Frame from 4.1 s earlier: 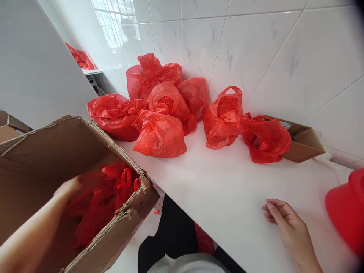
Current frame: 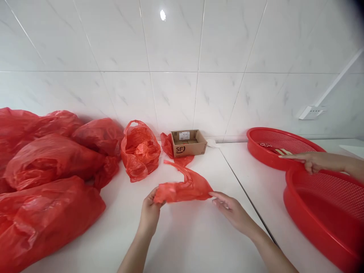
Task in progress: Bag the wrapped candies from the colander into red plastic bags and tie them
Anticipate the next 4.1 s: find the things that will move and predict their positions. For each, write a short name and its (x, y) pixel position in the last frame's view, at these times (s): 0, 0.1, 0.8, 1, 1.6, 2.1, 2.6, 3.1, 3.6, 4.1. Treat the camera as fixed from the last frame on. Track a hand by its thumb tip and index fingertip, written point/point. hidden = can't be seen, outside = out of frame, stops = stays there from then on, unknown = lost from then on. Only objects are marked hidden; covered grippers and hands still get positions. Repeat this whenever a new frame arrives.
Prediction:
red plastic bag: (187, 188) (184, 199) (192, 199) (190, 205) (188, 211) (200, 204) (193, 200) (202, 210) (207, 220) (204, 227)
red plastic colander: (282, 148) (282, 148) (282, 148) (282, 148) (282, 148) (282, 148) (282, 148) (261, 151) (258, 169) (258, 169)
red and white candy packet: hidden hidden hidden hidden hidden hidden hidden (250, 155) (250, 155) (240, 159)
left hand: (169, 197)/(170, 191) (171, 202)/(170, 186) (152, 205)/(153, 205) (167, 203)/(169, 194) (158, 201)/(163, 187) (168, 214)/(178, 212) (183, 200)/(165, 183) (173, 212)/(171, 194) (179, 209)/(177, 210) (178, 212)/(167, 195)
right hand: (213, 202)/(207, 195) (220, 195)/(214, 188) (222, 199)/(217, 197) (214, 200)/(210, 197) (210, 233)/(200, 222) (217, 195)/(211, 186) (211, 214)/(204, 183) (256, 174)/(252, 168) (241, 166)/(235, 158) (232, 159)/(233, 159)

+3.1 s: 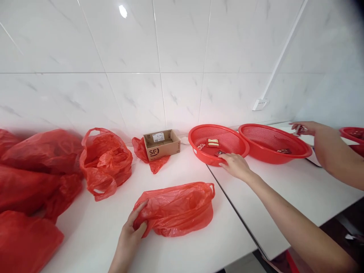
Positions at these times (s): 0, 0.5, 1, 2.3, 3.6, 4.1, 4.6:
red plastic bag: (177, 209) (181, 218) (180, 225) (178, 223) stops
red plastic colander: (218, 144) (222, 159) stops
red candy packet with gold stripes: (213, 143) hidden hidden hidden hidden (218, 153) (204, 173)
red and white candy packet: (201, 146) (201, 146) (201, 154) (182, 230) stops
dark red candy packet with white label: hidden hidden hidden (209, 158) (174, 208) stops
red candy packet with dark picture: (220, 154) (220, 154) (220, 154) (220, 154) (207, 159) (173, 226) (173, 226)
left hand: (147, 220)/(145, 202) (152, 215)/(152, 216) (152, 218)/(141, 204) stops
right hand: (221, 164)/(218, 159) (209, 159)/(205, 152) (201, 154)/(202, 154) (210, 164)/(206, 162) (203, 170)/(196, 160) (213, 158)/(210, 148) unknown

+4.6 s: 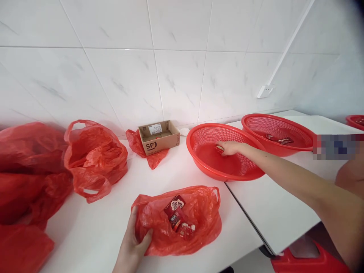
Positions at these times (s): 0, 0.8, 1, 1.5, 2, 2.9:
red plastic bag: (178, 221) (180, 223) (179, 217) (177, 219) (179, 219) (165, 231)
red plastic colander: (226, 152) (226, 152) (226, 152) (229, 159) (233, 160) (233, 160)
red candy packet with gold stripes: (207, 166) (176, 213) (177, 206) stops
left hand: (151, 220)/(137, 203) (151, 225)/(135, 203) (150, 225)/(136, 204) (152, 222)/(138, 202) (153, 227)/(141, 203) (131, 252)/(126, 226)

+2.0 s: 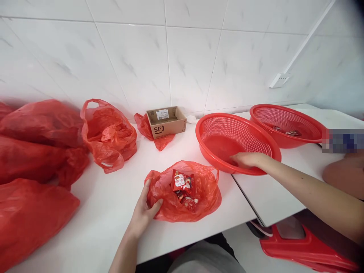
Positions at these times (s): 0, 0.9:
red plastic bag: (184, 192) (172, 197)
left hand: (161, 195)/(150, 177) (145, 210)/(138, 193)
right hand: (232, 163)/(236, 163) (204, 180)/(198, 175)

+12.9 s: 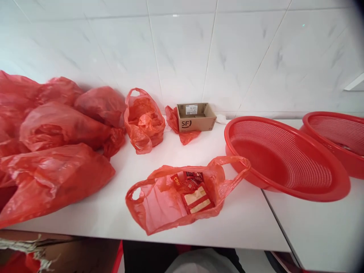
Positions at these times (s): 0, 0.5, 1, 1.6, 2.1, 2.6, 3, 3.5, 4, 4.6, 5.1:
red plastic bag: (181, 197) (181, 197) (180, 194) (188, 167) (176, 167) (182, 160) (176, 166) (183, 166) (183, 166) (178, 176) (181, 176)

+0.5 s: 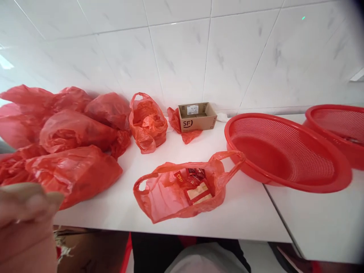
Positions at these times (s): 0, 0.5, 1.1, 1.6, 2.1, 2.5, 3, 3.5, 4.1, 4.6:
red plastic bag: (183, 190) (185, 190) (190, 163) (180, 164) (185, 158) (180, 164) (187, 165) (188, 165) (183, 175) (186, 175)

